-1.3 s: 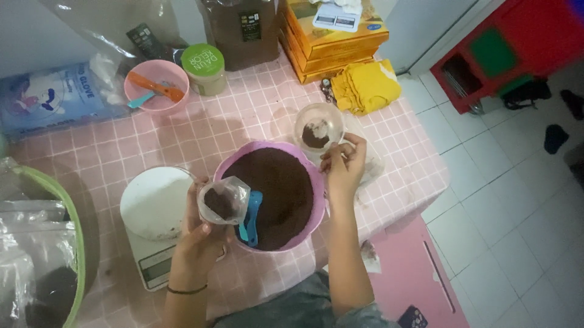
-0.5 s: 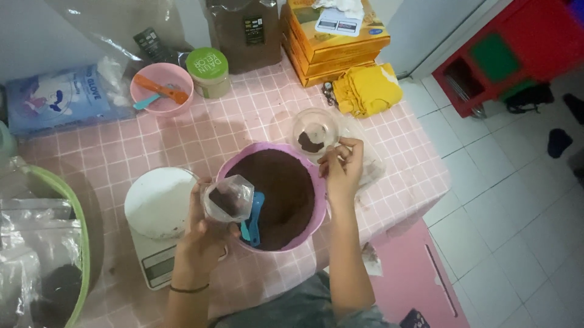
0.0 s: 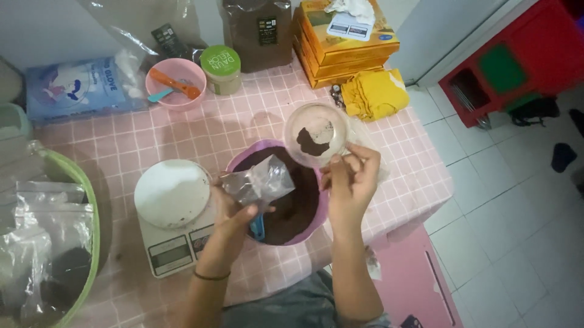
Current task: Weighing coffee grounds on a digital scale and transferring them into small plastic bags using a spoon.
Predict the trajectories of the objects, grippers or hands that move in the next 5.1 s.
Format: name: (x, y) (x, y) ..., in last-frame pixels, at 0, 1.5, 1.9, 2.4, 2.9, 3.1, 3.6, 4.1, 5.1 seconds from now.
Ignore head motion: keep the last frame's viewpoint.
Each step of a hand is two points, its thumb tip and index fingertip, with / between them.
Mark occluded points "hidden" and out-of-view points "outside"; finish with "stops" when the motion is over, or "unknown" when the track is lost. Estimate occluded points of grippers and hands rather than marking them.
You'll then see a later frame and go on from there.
small clear plastic cup: (316, 135) (288, 161) (322, 133) (172, 200) (172, 188) stops
small clear zip bag of coffee grounds: (256, 183) (261, 198) (255, 204) (141, 234) (143, 226) (150, 224) (152, 242) (167, 241) (180, 237)
left hand: (257, 208)/(235, 174) (258, 205)/(250, 177) (224, 198)/(239, 178) (167, 212)/(140, 205) (101, 218)/(87, 217) (116, 226)/(90, 218) (116, 234)/(106, 237) (122, 232)/(146, 229) (158, 237)/(157, 240)
right hand: (336, 156)/(347, 150) (317, 180)/(329, 186) (326, 167)/(347, 169) (195, 213)/(193, 206) (189, 217)/(181, 205) (179, 224)/(174, 219) (186, 243)/(185, 230) (181, 246)/(188, 222) (213, 225)/(201, 215)

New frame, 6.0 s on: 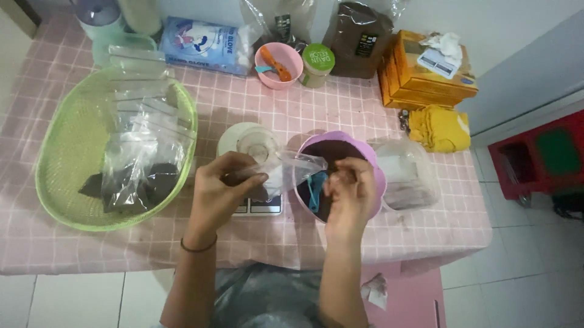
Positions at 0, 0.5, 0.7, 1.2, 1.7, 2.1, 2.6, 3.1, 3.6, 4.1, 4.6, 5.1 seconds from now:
small clear zip bag of coffee grounds: (278, 173) (281, 190) (277, 183) (267, 168) (288, 182) (281, 185) (285, 190) (291, 189) (290, 192) stops
left hand: (269, 179)/(260, 164) (273, 200)/(274, 173) (266, 187)/(257, 161) (244, 158)/(223, 138) (270, 182)/(263, 171) (261, 171)/(258, 169) (268, 175)/(265, 174) (276, 176)/(273, 176) (278, 177)/(276, 175) (283, 181)/(280, 176) (289, 185)/(288, 182) (296, 187)/(293, 182)
right hand: (333, 177)/(344, 162) (306, 171)/(310, 179) (319, 175)/(314, 183) (313, 175)/(310, 178) (321, 181)/(343, 167) (317, 182)/(338, 166) (316, 184)/(337, 165) (316, 183)/(339, 161) (312, 186)/(332, 166) (308, 184)/(328, 167) (300, 188)/(318, 166) (296, 188)/(322, 166)

